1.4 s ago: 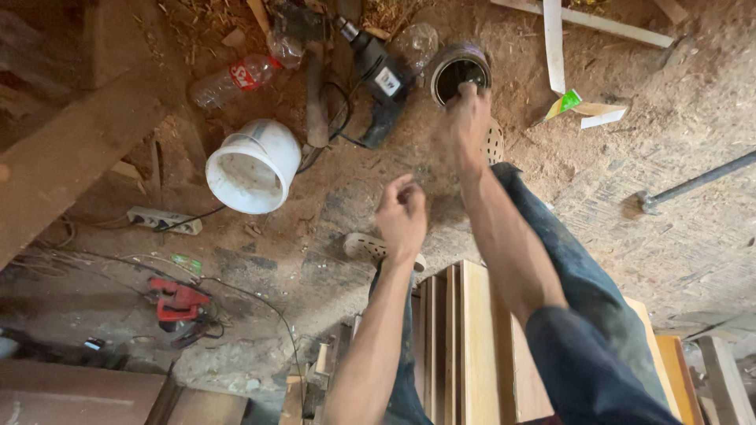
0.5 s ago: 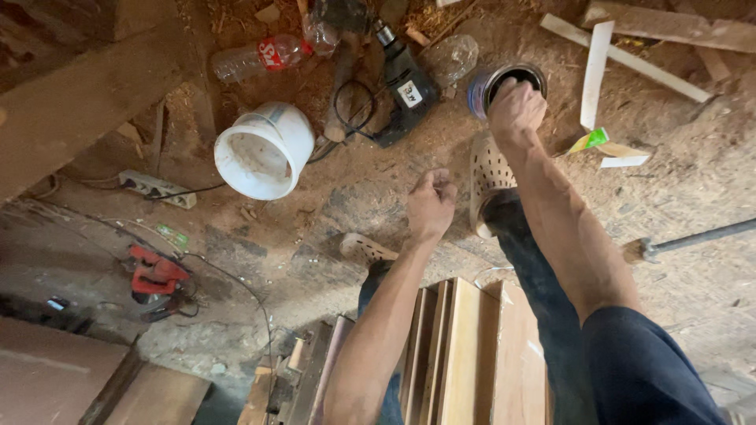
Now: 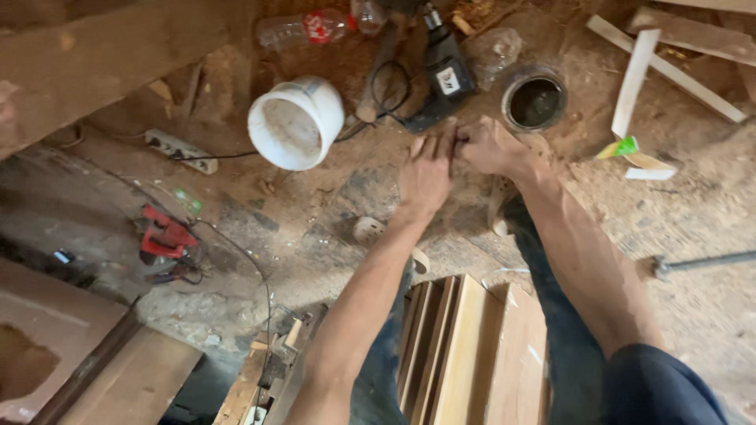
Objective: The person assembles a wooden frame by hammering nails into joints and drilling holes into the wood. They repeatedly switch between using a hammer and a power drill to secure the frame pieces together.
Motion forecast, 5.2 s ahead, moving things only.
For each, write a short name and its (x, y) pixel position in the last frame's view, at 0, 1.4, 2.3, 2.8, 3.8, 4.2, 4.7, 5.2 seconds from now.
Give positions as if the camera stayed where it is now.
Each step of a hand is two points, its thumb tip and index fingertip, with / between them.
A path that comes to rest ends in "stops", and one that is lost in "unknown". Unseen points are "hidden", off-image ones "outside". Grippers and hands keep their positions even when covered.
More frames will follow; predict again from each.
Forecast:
hatchet with wooden handle: (387, 53) (426, 301) outside outside outside outside outside outside
left hand: (452, 153)/(451, 117) (386, 291)/(392, 278) outside outside outside outside outside outside
right hand: (458, 150)/(454, 142) (466, 413)/(419, 312) outside outside outside outside outside outside

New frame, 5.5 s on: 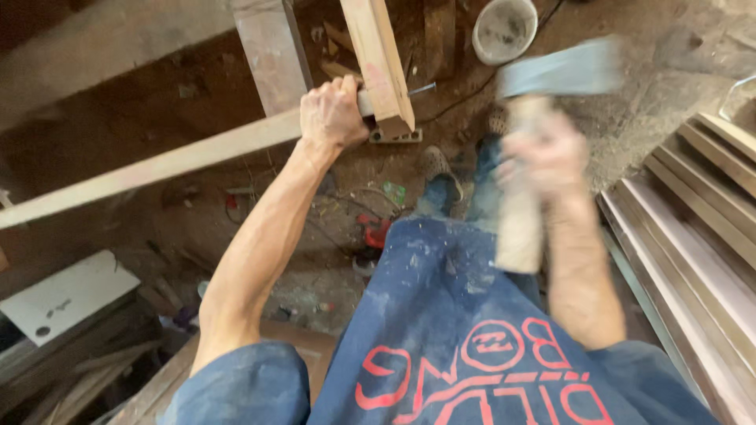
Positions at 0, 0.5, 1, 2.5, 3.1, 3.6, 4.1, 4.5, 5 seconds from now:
hatchet with wooden handle: (528, 148) (493, 152) (453, 154) outside outside (753, 196) (647, 161) (431, 169) (485, 148)
left hand: (357, 110)/(354, 77) (354, 99)/(347, 70) (366, 108)/(351, 77) (360, 116)/(345, 83) (356, 118)/(341, 83) (358, 123)/(339, 89) (347, 125)/(333, 91) stops
right hand: (510, 146)/(522, 122) (465, 140)/(468, 113) (432, 145)/(445, 118) (608, 148)/(664, 115) (650, 112)/(664, 103) (628, 133)/(671, 106) (591, 160)/(624, 119) (423, 174)/(433, 131) (416, 177)/(434, 130)

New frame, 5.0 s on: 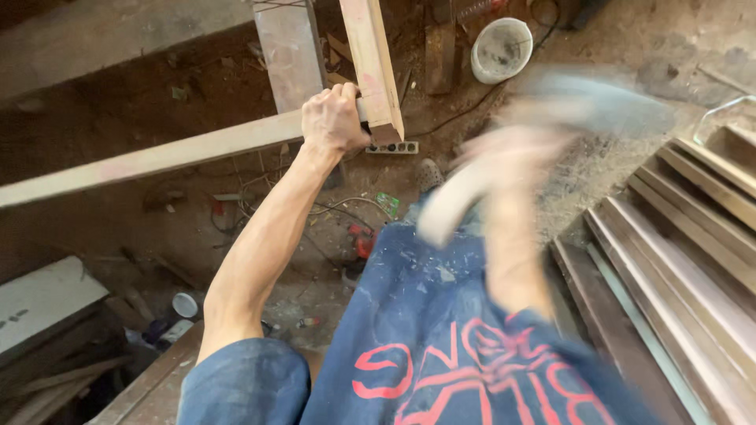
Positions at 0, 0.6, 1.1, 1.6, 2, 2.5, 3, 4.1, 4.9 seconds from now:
hatchet with wooden handle: (502, 153) (601, 153) (415, 183) (496, 151) (421, 166) (410, 184) (548, 191) outside outside
left hand: (362, 131)/(351, 98) (341, 122)/(340, 100) (339, 127)/(335, 103) (330, 136)/(325, 104) (331, 138)/(321, 106) (336, 139)/(324, 109) (342, 130)/(332, 98) outside outside
right hand: (435, 180)/(451, 137) (589, 123)/(585, 126) (406, 189)/(412, 152) (447, 154)/(468, 120) (402, 172)/(419, 128) (388, 187)/(394, 145) (534, 167)/(532, 177) outside outside

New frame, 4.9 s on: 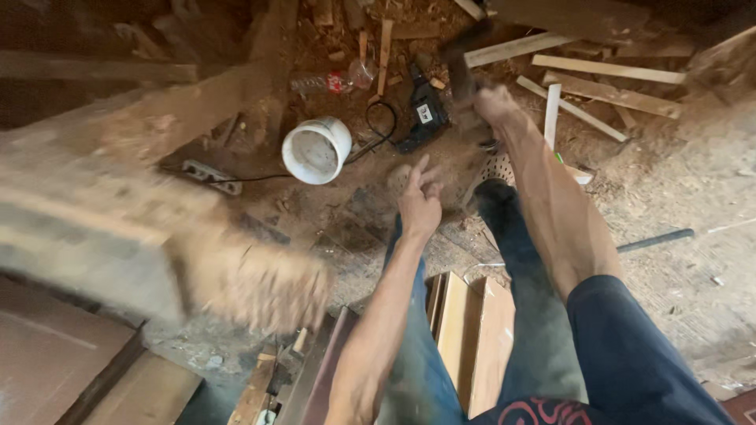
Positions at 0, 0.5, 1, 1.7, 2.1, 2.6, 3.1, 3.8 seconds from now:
hatchet with wooden handle: (461, 68) (429, 49) (429, 49) (429, 49) (429, 49) hidden hidden hidden
dark corded power drill: (426, 110) (424, 110) (425, 113) (329, 365) outside hidden hidden outside
left hand: (433, 184)/(425, 155) (408, 165)/(398, 152) (393, 193)/(386, 187) (333, 344)/(333, 345) outside outside outside outside
right hand: (465, 99)/(468, 86) (410, 130)/(414, 134) (423, 136)/(424, 140) (349, 420)/(360, 378) outside unknown

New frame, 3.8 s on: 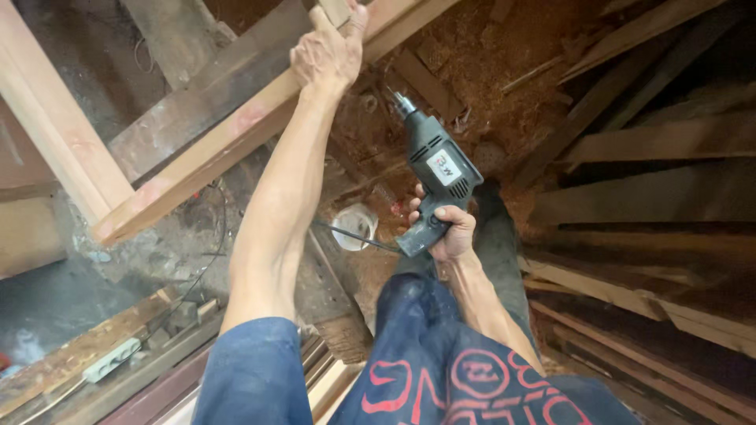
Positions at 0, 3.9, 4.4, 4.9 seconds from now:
dark corded power drill: (441, 163) (423, 156) (424, 153) (424, 148)
right hand: (442, 210)/(425, 182) (416, 189)/(428, 167) (416, 185)/(425, 166) (417, 179)/(425, 153)

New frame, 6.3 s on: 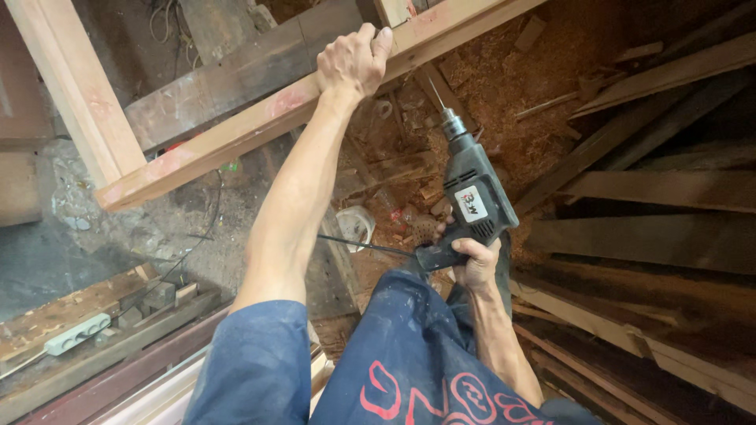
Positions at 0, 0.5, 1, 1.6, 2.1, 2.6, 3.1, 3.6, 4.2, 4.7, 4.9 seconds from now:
dark corded power drill: (475, 195) (473, 203) (465, 190) (462, 181) (456, 183) (459, 182) (453, 179) (457, 180) (459, 173) stops
left hand: (387, 29)/(371, 45) (404, 42)/(376, 40) (340, 119)/(320, 88) (415, 8)/(387, 26) (397, 17)/outside (410, 13)/(370, 1) (409, 15)/(384, 34) (407, 21)/(365, 0) (477, 156)/(455, 143) (473, 157)/(454, 143) (476, 157)/(463, 149)
right hand: (458, 247)/(456, 212) (462, 256)/(453, 227) (458, 255)/(443, 225) (450, 234)/(439, 206) (442, 235)/(441, 203) (442, 226)/(446, 197) (441, 213)/(455, 191) (447, 216)/(458, 193) (445, 218)/(463, 180) (444, 217)/(451, 195) (444, 217)/(447, 198)

